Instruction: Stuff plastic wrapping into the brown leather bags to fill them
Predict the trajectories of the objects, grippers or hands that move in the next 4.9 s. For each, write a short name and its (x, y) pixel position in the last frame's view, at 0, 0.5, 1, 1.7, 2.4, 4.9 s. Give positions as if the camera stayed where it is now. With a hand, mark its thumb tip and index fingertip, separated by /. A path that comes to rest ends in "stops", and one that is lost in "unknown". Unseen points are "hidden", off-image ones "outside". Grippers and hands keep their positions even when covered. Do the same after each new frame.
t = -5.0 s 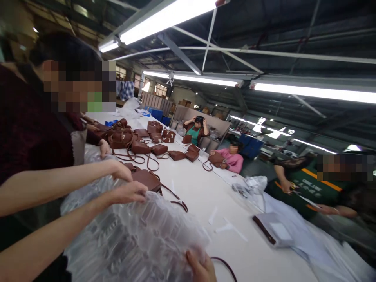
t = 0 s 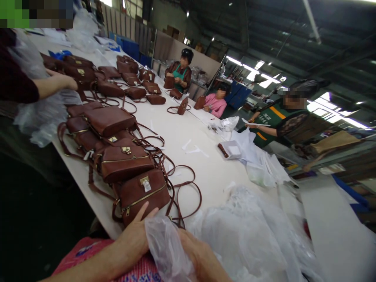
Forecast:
clear air-cushion plastic sheet: (167, 249) (166, 256) (166, 263) (158, 245) (193, 255) hidden
brown leather bag: (176, 229) (165, 230) (169, 236) (170, 247) (178, 247) (122, 154)
brown leather bag: (144, 196) (144, 196) (144, 196) (144, 196) (144, 196) (144, 188)
left hand: (157, 240)/(170, 232) (156, 242)/(164, 243) (159, 247)/(154, 250) (150, 238)/(155, 247) (156, 236)/(162, 230) (131, 152)/(134, 152)
right hand: (175, 263)/(164, 238) (181, 263)/(169, 244) (183, 277)/(166, 254) (174, 252)/(163, 231) (159, 238)/(154, 231) (159, 204)/(158, 203)

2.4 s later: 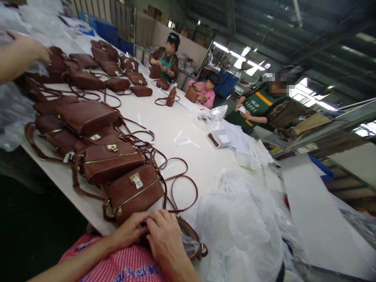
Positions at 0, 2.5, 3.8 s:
brown leather bag: (173, 237) (106, 153) (113, 162)
brown leather bag: (136, 193) (135, 185) (153, 212)
left hand: (151, 230)/(156, 224) (116, 150)/(120, 150) (136, 205)/(147, 201)
right hand: (153, 233)/(149, 227) (152, 199)/(152, 198) (169, 220)/(170, 196)

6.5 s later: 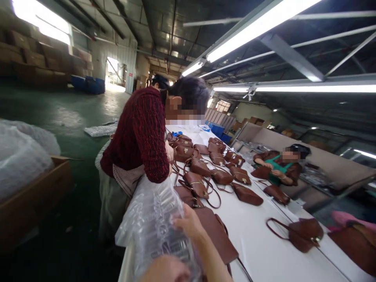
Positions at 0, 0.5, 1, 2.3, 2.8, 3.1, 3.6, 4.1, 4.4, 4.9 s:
clear air-cushion plastic sheet: (157, 231) (175, 258) (189, 254) outside outside hidden hidden hidden hidden hidden
left hand: outside (184, 197)/(185, 203) (187, 189)/(185, 192) (198, 208)/(195, 213) (185, 201)/(185, 207) (200, 218)/(200, 220) unknown
right hand: (174, 222)/(173, 210) (207, 249)/(202, 234) (250, 251)/(252, 249) (200, 215)/(202, 223) unknown

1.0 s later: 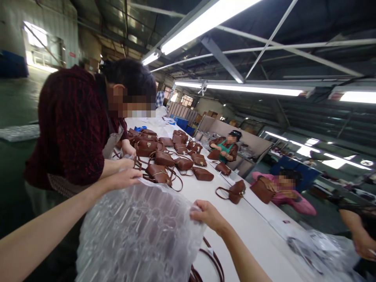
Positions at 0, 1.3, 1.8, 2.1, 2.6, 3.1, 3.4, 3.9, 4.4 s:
clear air-cushion plastic sheet: (141, 239) (134, 267) outside outside hidden hidden hidden hidden hidden
left hand: (141, 181)/(139, 185) (153, 196)/(151, 202) (142, 193)/(143, 199) (155, 204)/(156, 206) unknown
right hand: (191, 216)/(193, 214) (155, 201)/(156, 208) unknown

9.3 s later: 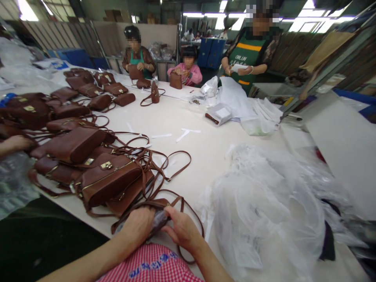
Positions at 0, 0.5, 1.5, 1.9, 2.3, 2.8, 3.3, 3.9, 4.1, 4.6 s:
brown leather bag: (147, 218) (149, 214) (162, 200) (168, 210) (168, 215) (168, 215) (171, 213) (173, 220) (172, 217) (176, 219)
clear air-cushion plastic sheet: (157, 219) (151, 212) (162, 190) (169, 203) (167, 213) (169, 210) (172, 210) (173, 218) (172, 215) (175, 215)
left hand: (151, 218)/(153, 214) (140, 215)/(151, 217) (158, 216)/(161, 218) (162, 206)/(160, 207) (155, 209)/(157, 215) (151, 205)/(154, 199) (155, 204)/(158, 200) (154, 202)/(161, 191) (155, 195)/(162, 191) (160, 194)/(160, 197)
right hand: (164, 229)/(161, 213) (174, 213)/(168, 211) (170, 215)/(167, 216) (177, 236)/(175, 229) (179, 196)/(174, 197) (148, 187)/(154, 185) (152, 191)/(151, 187) (163, 187)/(160, 189) (186, 198)/(182, 196) (193, 246)/(193, 244)

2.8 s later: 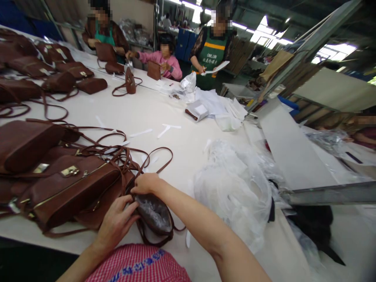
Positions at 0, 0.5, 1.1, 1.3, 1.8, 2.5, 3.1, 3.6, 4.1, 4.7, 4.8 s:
brown leather bag: (154, 219) (158, 216) (160, 223) (159, 220) (162, 221) (165, 233) (159, 227) (167, 228) (167, 229) (173, 231) (172, 228)
clear air-cushion plastic sheet: (154, 214) (158, 213) (160, 221) (159, 218) (162, 217) (177, 216) (168, 222) (186, 226) (190, 229) (192, 231) (190, 221)
left hand: (135, 212)/(138, 205) (139, 211)/(142, 206) (138, 208)/(145, 194) (138, 201)/(146, 194) (144, 199)/(144, 201) (146, 225)/(143, 230) (139, 220)/(135, 221) (144, 226)/(148, 210) (147, 217)/(148, 223) (156, 226)/(156, 230) (154, 223)/(153, 229)
right hand: (129, 193)/(136, 189) (135, 197)/(133, 192) (148, 190)/(144, 192) (173, 199)/(168, 197) (180, 242)/(180, 241) (167, 239)/(161, 233) (131, 256)/(142, 223) (149, 212)/(150, 214) (158, 216)/(159, 222) (159, 222)/(157, 229) (165, 220)/(163, 227)

